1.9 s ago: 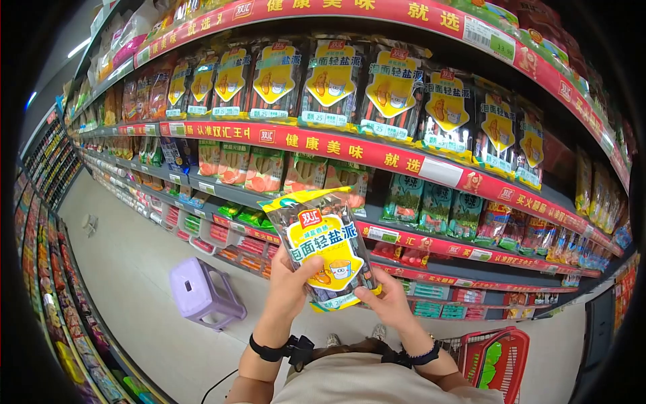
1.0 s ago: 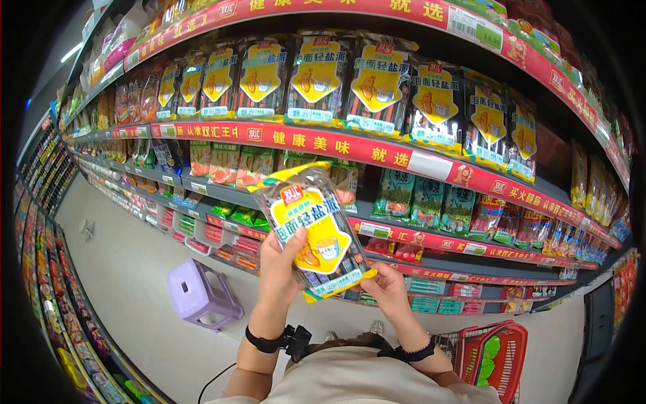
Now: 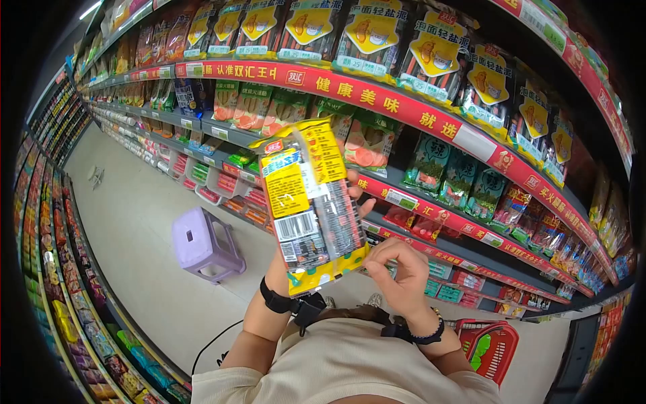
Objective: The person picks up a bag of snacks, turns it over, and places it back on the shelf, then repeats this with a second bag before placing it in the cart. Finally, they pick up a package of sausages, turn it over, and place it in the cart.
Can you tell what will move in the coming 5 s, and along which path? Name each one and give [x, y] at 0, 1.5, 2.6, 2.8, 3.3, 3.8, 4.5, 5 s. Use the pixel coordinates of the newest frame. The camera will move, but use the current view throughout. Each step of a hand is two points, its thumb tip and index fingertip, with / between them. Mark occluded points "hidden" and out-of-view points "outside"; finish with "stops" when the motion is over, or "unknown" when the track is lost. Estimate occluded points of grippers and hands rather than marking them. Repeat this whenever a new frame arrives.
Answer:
yellow and black sausage pack: [311, 207] [364, 249] [386, 250] [386, 252] [377, 242] [344, 213] [386, 222] [376, 224]
left hand: [302, 180]/[342, 165] [347, 206]/[406, 235] [386, 224]/[431, 244] [384, 223]/[431, 246] [382, 216]/[424, 233] [364, 191]/[391, 176] [369, 231]/[365, 196] [362, 233]/[360, 194]
right hand: [362, 273]/[372, 272] [439, 220]/[439, 211] [453, 206]/[443, 201] [438, 210]/[431, 216] [443, 195]/[434, 192] [388, 261]/[380, 263] [412, 252]/[430, 223] [409, 254]/[426, 224]

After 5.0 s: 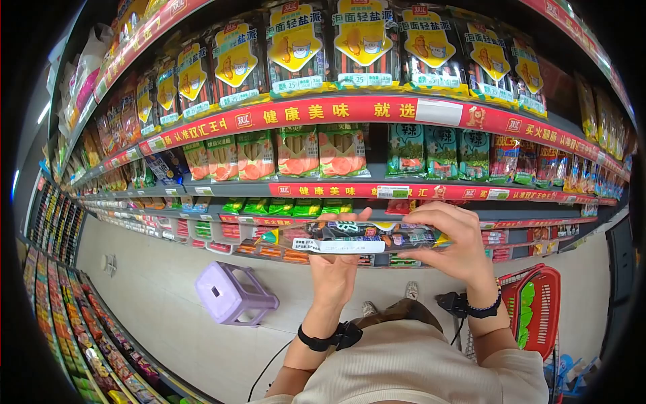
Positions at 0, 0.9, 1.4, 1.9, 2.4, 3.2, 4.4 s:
yellow and black sausage pack: [361, 237] [392, 256] [524, 180] [578, 100] [553, 90] [555, 90] [573, 104]
left hand: [348, 253]/[337, 213] [401, 230]/[413, 209] [521, 206]/[514, 187] [574, 115]/[571, 84] [560, 118]/[551, 83] [541, 139]/[545, 114] [524, 227]/[525, 221]
right hand: [405, 253]/[411, 219] [429, 243]/[406, 249] [531, 225]/[535, 194] [587, 108]/[581, 98] [563, 103]/[557, 90] [564, 97]/[570, 89] [588, 116]/[580, 106]

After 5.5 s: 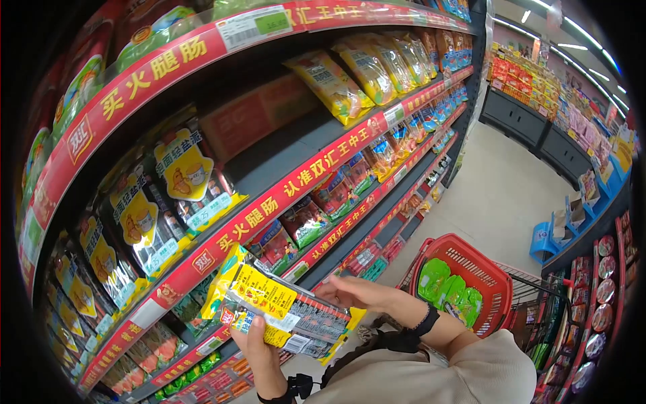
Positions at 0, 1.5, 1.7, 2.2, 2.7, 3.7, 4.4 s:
yellow and black sausage pack: [283, 308] outside outside outside outside outside hidden
left hand: [257, 318]/[239, 294] outside outside outside outside outside unknown
right hand: [329, 292]/[308, 302] outside outside outside outside outside outside

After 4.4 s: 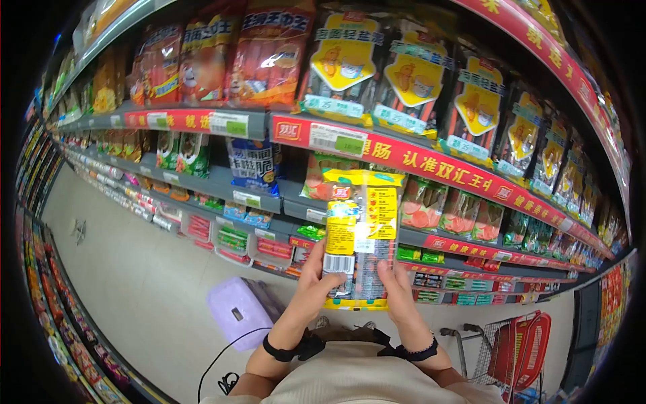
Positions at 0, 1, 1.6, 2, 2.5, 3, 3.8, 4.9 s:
yellow and black sausage pack: [360, 239] [507, 306] [558, 303] [596, 279] [602, 210] [596, 208] stops
left hand: [345, 278]/[336, 236] [491, 322]/[497, 297] [551, 327]/[550, 309] [590, 294]/[594, 270] [590, 234]/[596, 217] [586, 234]/[594, 217] [586, 237]/[594, 218] [562, 333]/[566, 323]
right hand: [379, 263]/[367, 257] [502, 329]/[503, 314] [553, 335]/[565, 321] [591, 289]/[589, 282] [605, 212]/[600, 213] [597, 214]/[595, 211] [580, 265]/[585, 260] [513, 364]/[510, 364]

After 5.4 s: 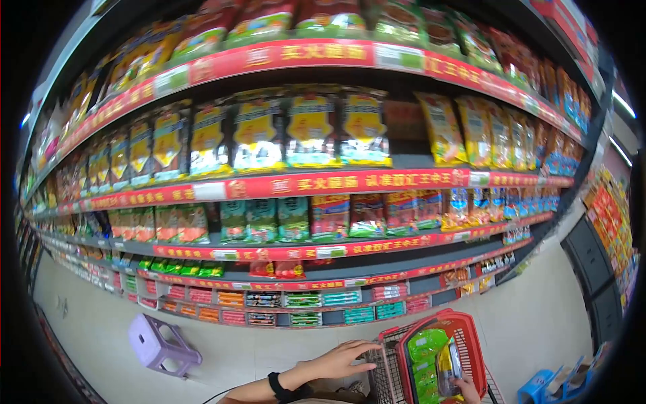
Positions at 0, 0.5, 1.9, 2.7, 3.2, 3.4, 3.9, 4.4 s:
yellow and black sausage pack: [449, 368] [219, 302] [206, 307] [205, 289] [168, 304] [176, 304] [192, 312] [173, 296]
left hand: [374, 367]/[381, 344] [227, 307]/[228, 296] [197, 314]/[205, 306] [180, 289]/[198, 286] [134, 296]/[161, 267] [143, 294]/[170, 269] [172, 294]/[192, 281] [142, 277]/[172, 256]
right hand: [456, 380]/[453, 373] [243, 326]/[250, 289] [234, 266]/[234, 266] [222, 319]/[219, 291] [216, 317]/[218, 309] [212, 318]/[214, 328] [217, 326]/[216, 338] [202, 353]/[195, 353]

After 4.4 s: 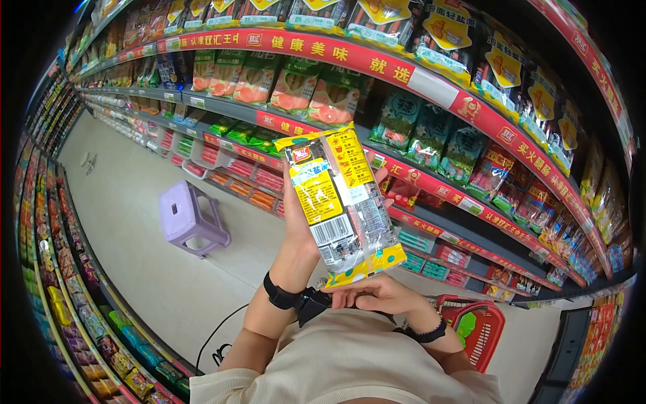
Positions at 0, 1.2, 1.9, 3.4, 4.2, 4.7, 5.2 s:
yellow and black sausage pack: [338, 205] [326, 191] [347, 219] [344, 198] [342, 201] [447, 221] [555, 235]
left hand: [286, 158]/[355, 145] [283, 147]/[353, 130] [320, 170]/[358, 172] [308, 150]/[351, 149] [318, 148]/[368, 155] [436, 186]/[447, 193] [537, 243]/[538, 234]
right hand: [354, 298]/[332, 291] [377, 261]/[365, 260] [386, 241]/[372, 251] [372, 253]/[364, 252] [372, 248]/[364, 248] [429, 246]/[455, 219] [558, 246]/[564, 228]

